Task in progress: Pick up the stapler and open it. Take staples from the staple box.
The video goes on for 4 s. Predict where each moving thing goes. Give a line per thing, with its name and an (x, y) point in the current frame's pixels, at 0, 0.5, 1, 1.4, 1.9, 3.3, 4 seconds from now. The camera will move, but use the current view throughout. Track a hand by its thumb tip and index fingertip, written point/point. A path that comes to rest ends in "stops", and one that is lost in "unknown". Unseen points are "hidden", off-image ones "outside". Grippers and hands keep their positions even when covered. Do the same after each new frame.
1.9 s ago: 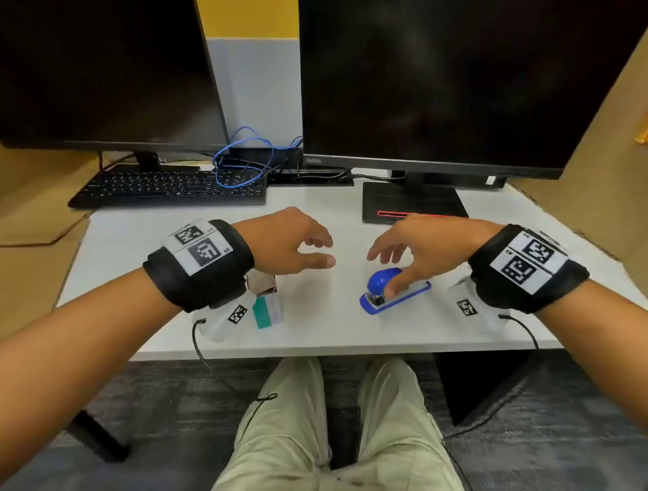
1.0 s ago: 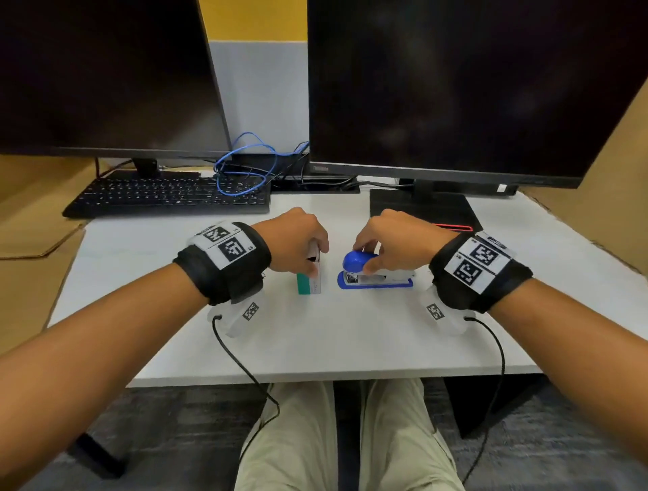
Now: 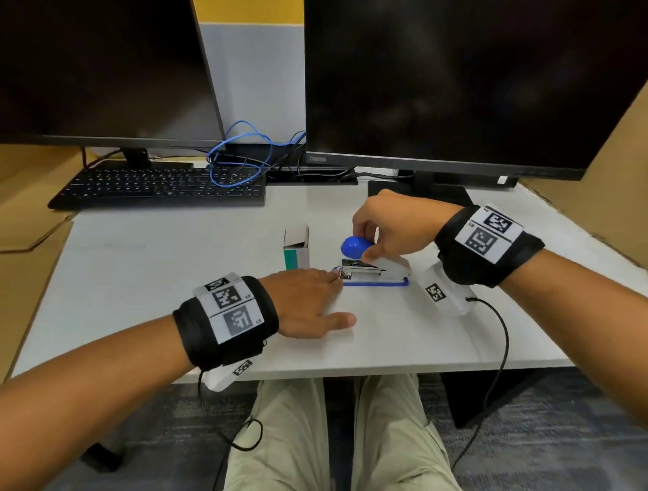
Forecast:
blue and white stapler: (373, 270) (382, 272) (388, 271) (387, 270) (361, 273) stops
green and white staple box: (297, 250) (297, 250) (297, 250) (297, 250) (291, 261) (288, 257) (282, 251)
left hand: (355, 318)/(340, 284) (360, 291)/(326, 298) (356, 292)/(327, 297) (342, 293)/(331, 293) (312, 230)/(308, 217) (296, 249)/(287, 222) (295, 224)/(291, 216)
right hand: (360, 258)/(360, 244) (411, 241)/(398, 219) (461, 285)/(455, 266) (407, 270)/(412, 263) (325, 240)/(311, 237) (292, 239)/(299, 238) (287, 204)/(295, 211)

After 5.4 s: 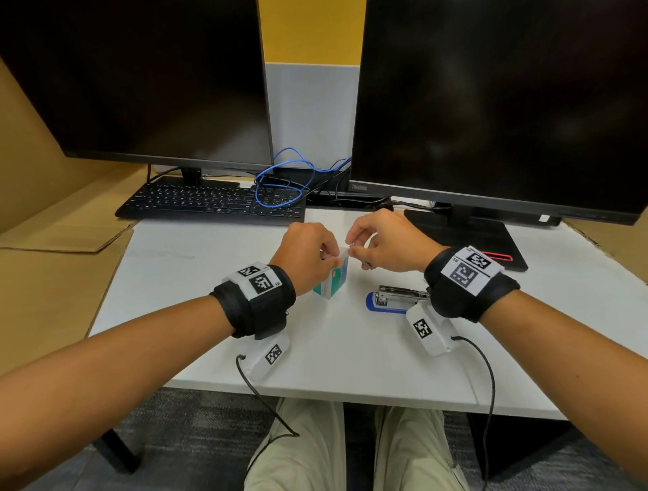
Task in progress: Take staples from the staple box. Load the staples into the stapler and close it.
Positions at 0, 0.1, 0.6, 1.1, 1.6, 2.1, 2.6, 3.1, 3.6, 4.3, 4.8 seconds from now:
blue and white stapler: (397, 300) (397, 300) (397, 300) (397, 300) (397, 300) (397, 300) (419, 306) (417, 306) stops
green and white staple box: (332, 277) (332, 279) (324, 269) (321, 255) stops
strip of metal staples: (347, 249) (348, 254) (386, 278) (397, 286) (400, 289) (403, 288) (404, 289) (404, 287) (402, 283) (409, 289) (405, 293)
left hand: (341, 257)/(335, 257) (346, 261)/(338, 261) (309, 261)/(314, 263) (391, 294)/(393, 271) (397, 288)/(393, 287) (398, 289)/(397, 283) (393, 281)/(398, 286) (388, 283)/(393, 282) (381, 274)/(386, 271) (403, 289)/(399, 285) (400, 297)/(405, 286)
right hand: (349, 250)/(348, 244) (349, 255)/(348, 247) (388, 279)/(380, 273) (407, 292)/(397, 272) (402, 292)/(396, 272) (410, 297)/(403, 285) (410, 295)/(405, 284) (412, 285)/(406, 280) (408, 284)/(404, 273) (415, 291)/(409, 283) (414, 297)/(410, 290)

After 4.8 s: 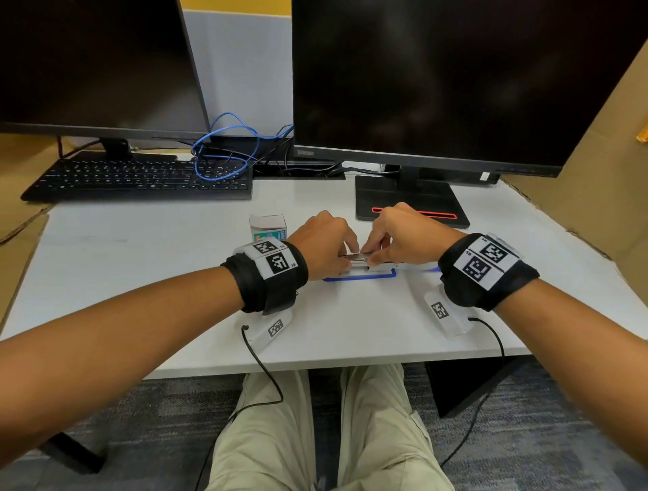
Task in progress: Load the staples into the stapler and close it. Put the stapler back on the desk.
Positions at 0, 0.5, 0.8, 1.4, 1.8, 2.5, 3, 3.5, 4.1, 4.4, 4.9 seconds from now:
blue and white stapler: (364, 271) (363, 271) (365, 266) (359, 266) (358, 263) (344, 257) (341, 260) (337, 263) (336, 259) (322, 249) (290, 241)
green and white staple box: (268, 229) (268, 229) (268, 229) (268, 229) (268, 229) (268, 229) (268, 229) (268, 229) (272, 242) (266, 237) (232, 232)
left hand: (350, 262)/(355, 250) (342, 258)/(349, 260) (337, 257)/(343, 261) (328, 259)/(331, 260) (328, 259)/(333, 258) (325, 263)/(315, 248) (321, 252)/(316, 244) (308, 230)/(303, 214) (267, 232)/(273, 219) (261, 228)/(268, 220) (224, 222)/(234, 218)
right hand: (365, 260)/(361, 254) (356, 271)/(352, 251) (388, 279)/(378, 261) (423, 258)/(410, 244) (405, 231)/(397, 205) (337, 250)/(328, 228) (332, 265)/(324, 235) (355, 251)/(329, 240) (328, 263)/(329, 241) (313, 250)/(318, 230) (281, 240)/(287, 222)

